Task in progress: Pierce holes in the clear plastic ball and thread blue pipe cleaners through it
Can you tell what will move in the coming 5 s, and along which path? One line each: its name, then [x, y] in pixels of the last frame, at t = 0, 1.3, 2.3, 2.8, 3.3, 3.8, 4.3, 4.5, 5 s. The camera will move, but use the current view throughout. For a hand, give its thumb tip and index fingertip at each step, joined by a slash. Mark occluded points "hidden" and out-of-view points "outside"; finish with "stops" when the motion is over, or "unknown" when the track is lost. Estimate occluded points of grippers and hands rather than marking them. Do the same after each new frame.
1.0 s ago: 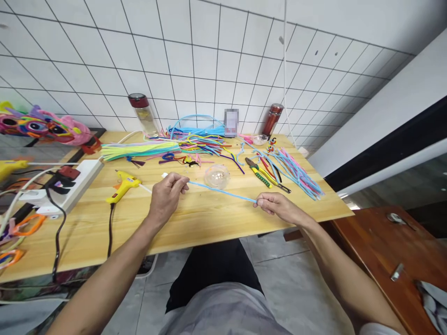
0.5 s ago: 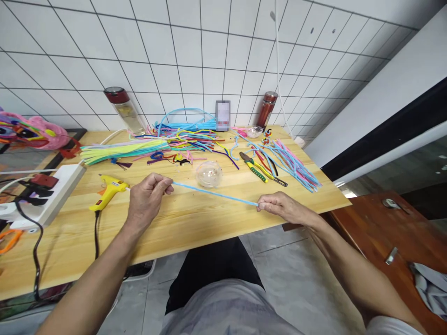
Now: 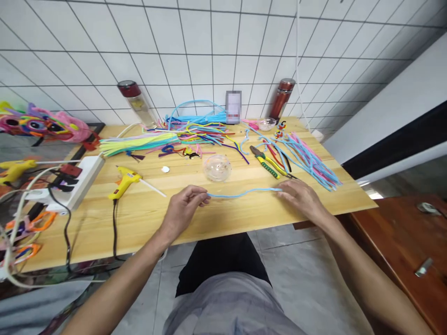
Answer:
light blue pipe cleaner: [244, 193] [238, 152] [253, 164] [248, 166] stops
left hand: [207, 193]/[206, 194] [219, 173]/[213, 154] [212, 169]/[202, 157] [218, 175]/[205, 156] [222, 180]/[207, 155] [222, 180]/[205, 153] [221, 177]/[203, 153] stops
right hand: [276, 191]/[275, 189] [233, 153]/[234, 156] [220, 162]/[219, 157] [218, 166]/[218, 159] stops

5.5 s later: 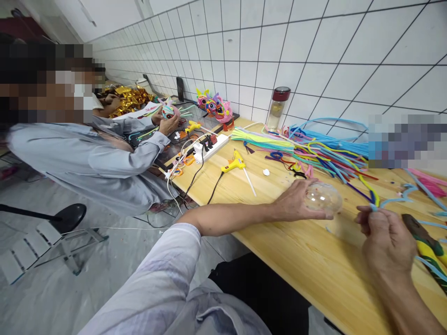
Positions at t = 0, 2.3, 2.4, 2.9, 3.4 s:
light blue pipe cleaner: [420, 260] [373, 210] [375, 210] [430, 276] [434, 272]
left hand: [336, 220]/[323, 180] [337, 226]/[326, 187] [336, 226]/[327, 186] [335, 229]/[331, 189] [337, 228]/[331, 188]

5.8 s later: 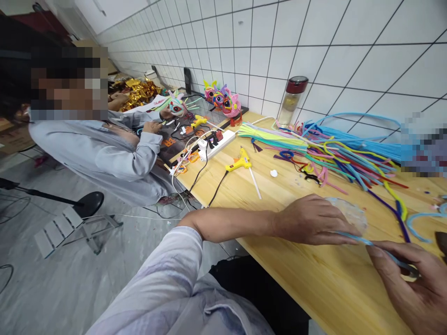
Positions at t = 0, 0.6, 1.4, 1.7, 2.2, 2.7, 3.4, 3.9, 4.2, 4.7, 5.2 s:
light blue pipe cleaner: [370, 244] [363, 247] [365, 238] [360, 235] [369, 241] [376, 241] [353, 232] [354, 240] [351, 235] [352, 232] [422, 269]
left hand: [353, 243]/[350, 233] [350, 244]/[354, 244] [352, 239]/[350, 234] [351, 238]/[343, 234] [347, 238]/[339, 234] [353, 235]/[351, 229] [345, 231]/[337, 226] [351, 241]/[339, 239] [356, 245]/[344, 231] [353, 226]/[335, 226] [349, 233]/[328, 235]
right hand: [370, 248]/[375, 242] [370, 248]/[363, 247] unknown

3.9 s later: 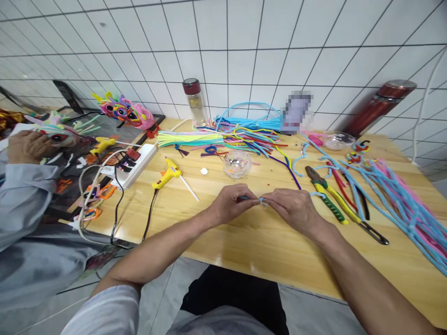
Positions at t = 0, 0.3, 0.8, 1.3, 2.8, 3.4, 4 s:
light blue pipe cleaner: [264, 200] [261, 197] [261, 195] [298, 198] [299, 199] [300, 201] [298, 202]
left hand: [261, 203]/[256, 205] [262, 204]/[258, 196] [257, 191]/[252, 196] [259, 197]/[250, 205] [249, 192]/[249, 204] [249, 196]/[258, 197] [251, 197]/[259, 198]
right hand: [266, 199]/[261, 200] [266, 197]/[260, 199] [260, 197]/[255, 199] [258, 202]/[262, 215] [257, 202]/[258, 210] [258, 200]/[257, 209] [256, 201]/[252, 205]

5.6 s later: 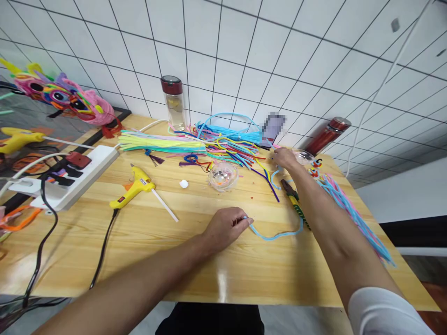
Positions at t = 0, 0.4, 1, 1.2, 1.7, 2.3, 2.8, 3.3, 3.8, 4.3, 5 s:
light blue pipe cleaner: [277, 236] [279, 236] [273, 226] [271, 224] [271, 228] [274, 225] [273, 225] [250, 202] [260, 197] [297, 216] [297, 216]
clear plastic ball: [223, 176] [223, 176] [223, 176] [223, 176] [223, 176] [223, 176] [223, 176] [223, 176] [222, 177] [230, 185] [233, 193]
long curved light blue pipe cleaner: [236, 114] [236, 114] [248, 106] [252, 103] [311, 77] [326, 42] [281, 83] [256, 155] stops
left hand: [251, 219]/[242, 229] [251, 219]/[241, 229] [245, 207]/[238, 219] [245, 207]/[241, 218] [248, 212]/[245, 218] [247, 212]/[247, 214] [246, 210]/[247, 213] [246, 210]/[242, 193] [229, 186]/[218, 160] [241, 204]/[220, 167] [244, 211]/[229, 174]

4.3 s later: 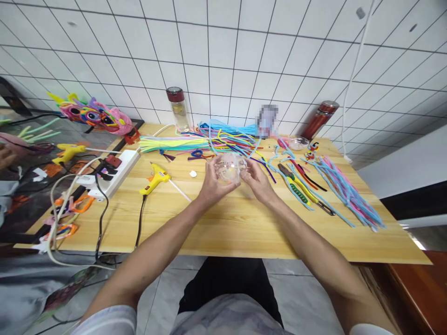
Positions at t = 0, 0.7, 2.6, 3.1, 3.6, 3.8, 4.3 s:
clear plastic ball: [230, 169] [233, 176] [147, 199] [148, 192] [188, 177] [201, 171] [215, 178]
yellow hot glue gun: [156, 178] [156, 178] [175, 175] [222, 169] [244, 174] [251, 176] [256, 188]
left hand: [239, 182]/[221, 155] [242, 188]/[229, 161] [132, 198]/[148, 185] [150, 200]/[138, 178] [198, 184]/[179, 164] [213, 181]/[193, 160] [224, 189]/[208, 164]
right hand: [241, 172]/[240, 160] [241, 182]/[241, 164] [162, 181]/[164, 179] [216, 181]/[216, 179] unknown

